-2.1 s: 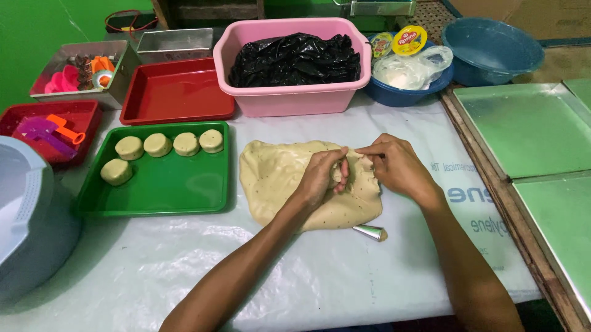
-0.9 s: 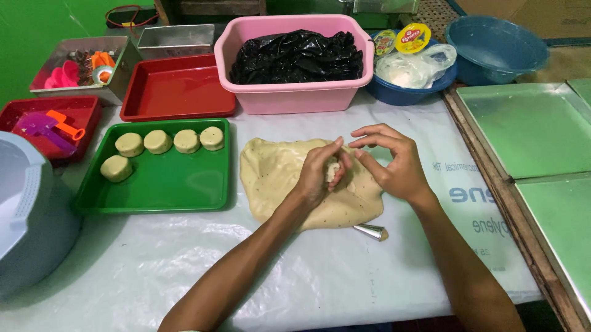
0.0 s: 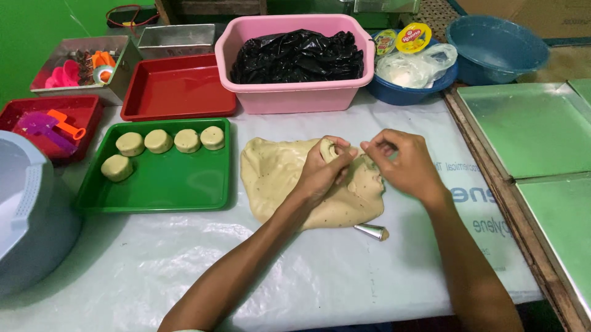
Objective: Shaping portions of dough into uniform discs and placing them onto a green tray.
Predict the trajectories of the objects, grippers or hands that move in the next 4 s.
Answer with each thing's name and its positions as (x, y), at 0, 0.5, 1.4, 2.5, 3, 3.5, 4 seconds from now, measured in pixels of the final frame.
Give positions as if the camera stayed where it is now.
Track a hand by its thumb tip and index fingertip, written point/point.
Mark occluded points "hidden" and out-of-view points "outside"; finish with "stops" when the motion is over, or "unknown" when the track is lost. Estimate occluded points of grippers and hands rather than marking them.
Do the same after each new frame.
small lump of pale dough: (331, 154) (331, 155) (334, 158) (340, 168) (343, 160) (340, 159) (332, 157)
left hand: (357, 151)/(348, 147) (346, 143)/(357, 151) (352, 149)/(357, 157) (344, 140)/(361, 153) (372, 159)/(365, 158) (359, 156)/(361, 150) (341, 148)/(353, 144)
right hand: (369, 149)/(373, 151) (380, 153)/(391, 169) (364, 177)/(388, 189) (393, 141)/(386, 161) (357, 175)/(358, 184) (348, 174)/(360, 174) (368, 162)/(374, 164)

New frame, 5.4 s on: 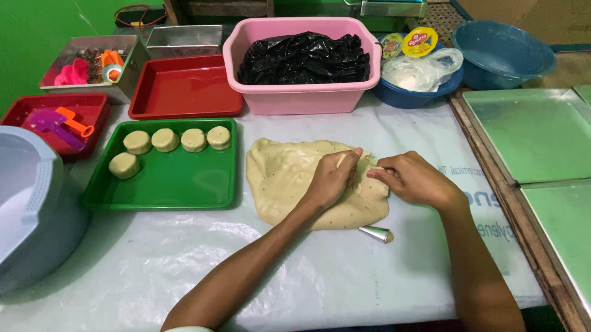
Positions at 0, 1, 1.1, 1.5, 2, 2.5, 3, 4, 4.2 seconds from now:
small lump of pale dough: (346, 166) (341, 159) (341, 158) (341, 158) (343, 167) (344, 167) (344, 167) (303, 179) (294, 183)
left hand: (358, 151)/(350, 177) (360, 145)/(358, 155) (357, 146)/(357, 161) (351, 149)/(357, 162) (345, 140)/(350, 177) (339, 136)/(346, 175) (347, 145)/(350, 165) (273, 139)/(319, 130) (268, 137)/(308, 128)
right hand: (377, 176)/(391, 186) (359, 176)/(339, 153) (358, 178)/(343, 158) (362, 172)/(345, 141) (361, 160)/(353, 131) (359, 159)/(351, 133) (358, 153)/(350, 130) (288, 181)/(288, 179) (277, 193)/(281, 166)

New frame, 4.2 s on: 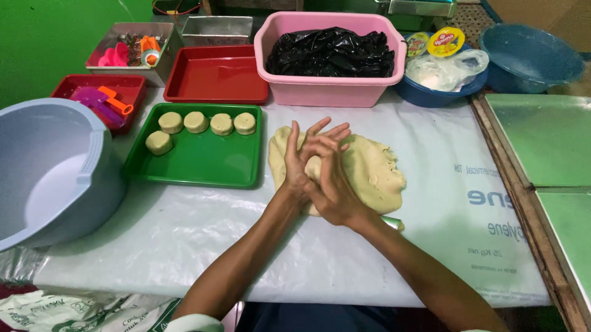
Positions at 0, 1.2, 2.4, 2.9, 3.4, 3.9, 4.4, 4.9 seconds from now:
small lump of pale dough: (315, 168) (331, 153) (329, 152) (330, 150) (331, 155) stops
left hand: (293, 123)/(332, 118) (328, 130)/(330, 157) (344, 147)/(349, 151) (351, 157)/(348, 139) (341, 155)/(341, 146) (350, 160)/(353, 152) (327, 136)/(341, 140) (348, 146)/(352, 148)
right hand: (299, 175)/(304, 150) (332, 151)/(332, 129) (337, 151)/(336, 134) (344, 148)/(338, 137) (328, 176)/(326, 139) (328, 174)/(328, 135) (324, 171)/(324, 144) (328, 174)/(326, 139)

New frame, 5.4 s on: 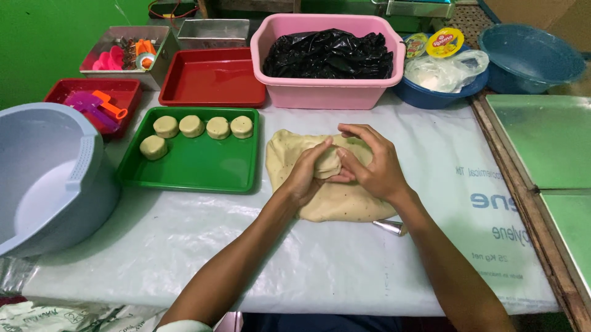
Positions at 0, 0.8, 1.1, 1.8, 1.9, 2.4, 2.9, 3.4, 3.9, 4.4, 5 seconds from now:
left hand: (329, 138)/(347, 153) (334, 145)/(329, 166) (337, 147)/(334, 166) (339, 151)/(337, 168) (339, 150)/(337, 168) (340, 150)/(339, 166) (331, 136)/(343, 149) (347, 155)/(348, 147) (346, 159)/(356, 152) (345, 154)/(359, 155) (346, 162)/(347, 140)
right hand: (340, 152)/(339, 129) (394, 142)/(405, 150) (388, 157)/(392, 156) (385, 156)/(380, 149) (388, 155)/(380, 149) (396, 156)/(383, 151) (363, 153)/(364, 141) (343, 158)/(343, 130) (359, 142)/(359, 125) stops

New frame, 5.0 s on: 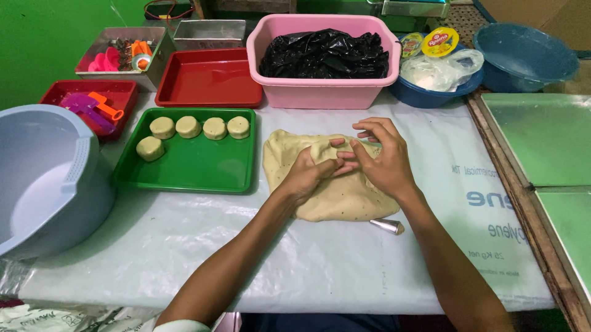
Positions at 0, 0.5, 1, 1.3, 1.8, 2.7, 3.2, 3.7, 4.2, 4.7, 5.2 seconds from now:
left hand: (341, 162)/(342, 140) (337, 166)/(347, 144) (333, 151)/(328, 163) (326, 145)/(313, 170) (299, 131)/(312, 167) (325, 138)/(342, 150) (341, 142)/(343, 157) (334, 141)/(340, 158) (334, 143)/(345, 156) (317, 132)/(324, 155) (330, 153)/(339, 149)
right hand: (353, 142)/(353, 126) (352, 143)/(353, 129) (352, 143)/(353, 129) (353, 144)/(353, 131) (347, 145)/(348, 131) (329, 164)/(326, 148) (341, 154)/(335, 146) (339, 156)/(335, 147) (339, 157)/(333, 149) (356, 142)/(354, 133) (366, 172)/(366, 164)

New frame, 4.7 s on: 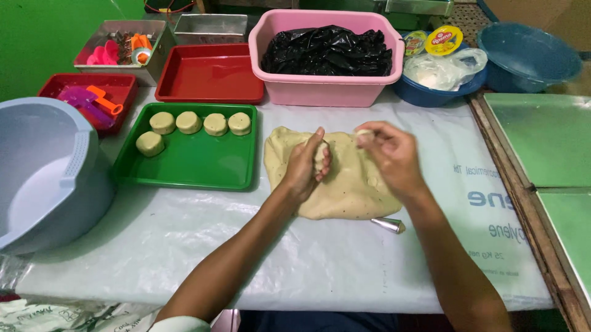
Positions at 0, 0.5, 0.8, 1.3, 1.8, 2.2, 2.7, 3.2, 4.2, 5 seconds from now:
small lump of pale dough: (320, 157) (321, 157) (323, 163) (324, 159) (381, 155) (326, 168) (316, 147) (350, 157) (325, 160) (335, 161)
left hand: (320, 129)/(328, 153) (333, 150)/(343, 146) (329, 134)/(332, 171) (311, 126)/(340, 150) (310, 131)/(360, 140) (300, 115)/(342, 110) (275, 97)/(297, 60) (344, 178)/(337, 100) (326, 156)/(307, 92) (337, 151)/(317, 100)
right hand: (360, 140)/(358, 130) (370, 170)/(369, 162) (372, 165)/(370, 165) (328, 164)/(328, 140) (364, 128)/(359, 155) (305, 172)/(309, 135) (323, 151)/(330, 107) (350, 186)/(354, 111) (335, 159)/(324, 128) (361, 163)/(331, 120)

